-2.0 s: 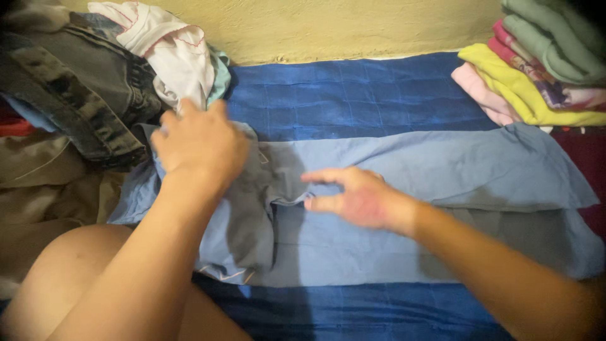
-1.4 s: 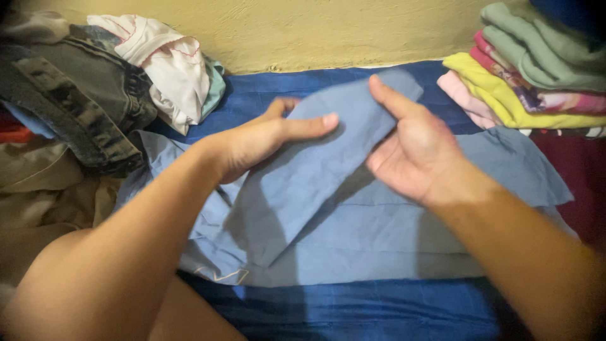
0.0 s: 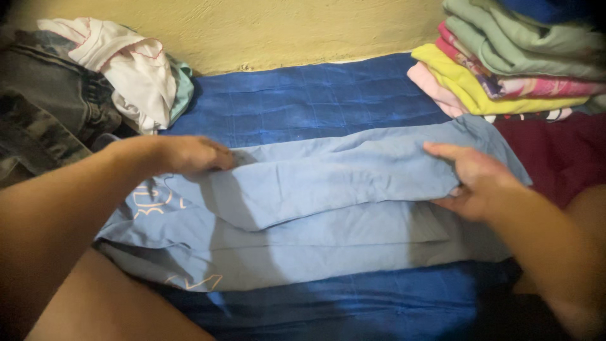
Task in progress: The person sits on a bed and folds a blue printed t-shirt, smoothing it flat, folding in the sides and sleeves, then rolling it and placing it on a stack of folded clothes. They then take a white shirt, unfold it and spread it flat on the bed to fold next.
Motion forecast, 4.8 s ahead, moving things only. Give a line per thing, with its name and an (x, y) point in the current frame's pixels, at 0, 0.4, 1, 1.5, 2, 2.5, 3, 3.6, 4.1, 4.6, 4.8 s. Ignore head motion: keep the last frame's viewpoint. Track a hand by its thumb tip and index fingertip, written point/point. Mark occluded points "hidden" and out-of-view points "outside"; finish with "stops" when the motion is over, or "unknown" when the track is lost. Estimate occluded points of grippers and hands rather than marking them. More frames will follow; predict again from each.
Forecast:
light blue printed t-shirt: (317, 208) (318, 202) (315, 204) (306, 205) (313, 201) (324, 200) (330, 200) (344, 175) (376, 176) (352, 182) (348, 176)
left hand: (230, 164)/(235, 170) (220, 146)/(211, 140) (161, 145)/(143, 139) (155, 156)/(135, 149) (266, 149)/(253, 112) (323, 181)/(284, 165) (355, 198)/(325, 168) (413, 195)/(398, 161) (265, 138)/(261, 114) (224, 111)/(215, 121) (223, 116)/(212, 127)
right hand: (427, 150)/(421, 155) (443, 144)/(444, 143) (449, 160)/(477, 141) (307, 216)/(298, 202) (341, 173)/(337, 155) (424, 183)/(474, 161) (425, 212)/(439, 210) (515, 130)/(555, 106) (439, 84)/(479, 58) (404, 89)/(438, 61) (393, 90)/(431, 61)

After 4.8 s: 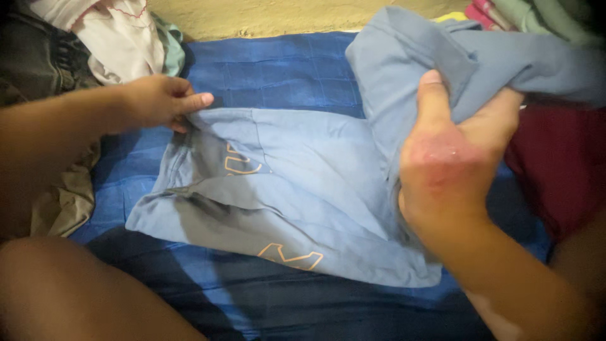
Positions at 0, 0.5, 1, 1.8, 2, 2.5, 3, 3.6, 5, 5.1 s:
light blue printed t-shirt: (360, 175) (350, 172) (332, 186) (300, 202) (300, 202) (305, 190) (366, 208) (350, 209) (333, 198) (341, 194)
left hand: (214, 96)/(202, 108) (202, 124)/(179, 117) (256, 10)/(329, 93) (343, 183)/(261, 110) (334, 174)/(262, 116) (296, 147)/(263, 143) (374, 124)/(355, 112) (293, 168)/(312, 164) (227, 120)/(206, 126) (224, 109)/(205, 118)
right hand: (429, 76)/(486, 37) (403, 98)/(465, 51) (347, 138)/(367, 87) (301, 236)/(284, 224) (333, 210)/(325, 189) (403, 159)/(386, 178) (456, 155)/(481, 96) (332, 116)/(313, 105) (381, 126)/(392, 116) (383, 131)/(402, 110)

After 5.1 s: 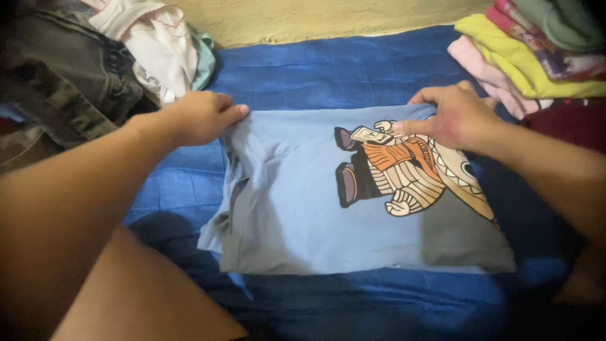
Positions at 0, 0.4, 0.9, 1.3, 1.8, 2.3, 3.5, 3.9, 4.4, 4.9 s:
light blue printed t-shirt: (355, 191) (357, 197) (351, 195) (347, 194) (344, 196) (336, 199) (345, 180) (354, 193) (347, 203) (344, 197)
left hand: (248, 111)/(230, 120) (260, 135)/(225, 132) (253, 139)/(230, 134) (264, 180)/(229, 188) (252, 184)/(214, 193) (364, 179)/(348, 148) (377, 158)/(387, 169) (277, 161)/(246, 147) (282, 128)/(274, 126) (263, 117)/(257, 125)
right hand: (396, 132)/(414, 112) (426, 122)/(444, 102) (415, 153)/(443, 157) (438, 205)/(445, 194) (447, 268)/(446, 213) (371, 186)/(364, 153) (403, 121)/(422, 92) (413, 149)/(437, 127) (371, 127)/(373, 119) (401, 115)/(405, 116)

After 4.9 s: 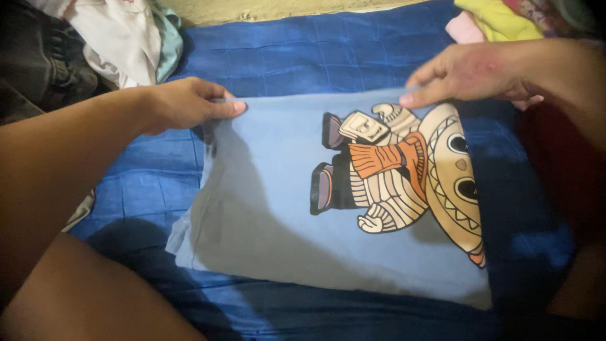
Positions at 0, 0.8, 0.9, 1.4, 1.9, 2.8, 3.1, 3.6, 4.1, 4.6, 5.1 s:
light blue printed t-shirt: (336, 194) (334, 195) (336, 191) (322, 191) (331, 189) (327, 175) (324, 175) (327, 182) (333, 182) stops
left hand: (243, 108)/(239, 116) (233, 109)/(209, 94) (243, 129)/(226, 97) (305, 285)/(326, 203) (270, 266)/(298, 233) (227, 242)/(250, 231) (244, 240)/(244, 220) (219, 267)/(229, 243) (318, 184)/(288, 150) (302, 135)/(271, 99) (276, 150)/(238, 129)
right hand: (399, 103)/(404, 104) (421, 106)/(423, 94) (420, 105)/(421, 92) (349, 289)/(335, 223) (385, 280)/(362, 261) (460, 241)/(447, 227) (443, 252)/(421, 232) (462, 254)/(447, 243) (356, 209)/(368, 156) (386, 130)/(408, 99) (405, 130)/(440, 112)

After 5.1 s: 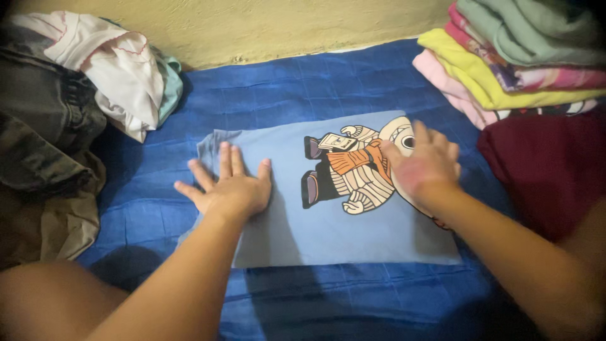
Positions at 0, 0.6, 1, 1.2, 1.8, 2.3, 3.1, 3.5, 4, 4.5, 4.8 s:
light blue printed t-shirt: (322, 192) (315, 142) (313, 132) (331, 183) (334, 222) (336, 219) (337, 191) (334, 192) (340, 210) stops
left hand: (268, 165)/(232, 148) (279, 96)/(345, 88) (201, 143)/(273, 151) (224, 156)/(277, 171) (260, 213)/(251, 220) (252, 129)/(248, 133) (243, 86)/(252, 96) (251, 86)/(254, 94) (254, 114)/(255, 127) (244, 109)/(268, 129) (238, 122)/(257, 136)
right hand: (382, 144)/(412, 127) (358, 120)/(374, 90) (347, 218)/(312, 199) (348, 271)/(318, 247) (392, 228)/(406, 213) (378, 121)/(362, 127) (373, 66)/(354, 84) (364, 77)/(366, 77) (372, 112)/(363, 125) (382, 111)/(373, 123) (375, 112)/(370, 121)

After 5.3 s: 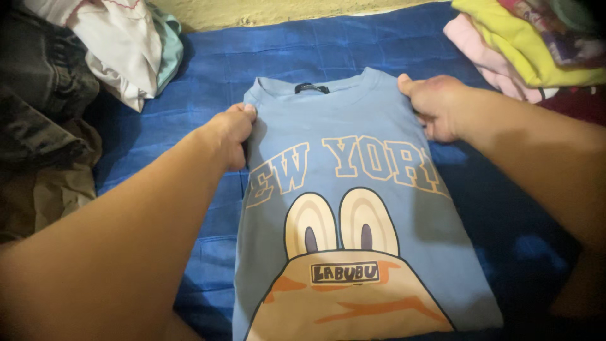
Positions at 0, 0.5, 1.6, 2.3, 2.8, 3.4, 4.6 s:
light blue printed t-shirt: (350, 207) (347, 203) (349, 209) (350, 209) (343, 218) stops
left hand: (257, 100)/(262, 113) (257, 119)/(249, 129) (275, 103)/(251, 107) (263, 114)/(233, 100) (323, 153)/(298, 125) (331, 175)/(306, 144) (258, 208)/(221, 190)
right hand: (395, 77)/(390, 99) (396, 105)/(404, 126) (384, 104)/(401, 96) (387, 87)/(401, 83) (354, 142)/(364, 112) (347, 193)/(355, 150) (406, 230)/(447, 188)

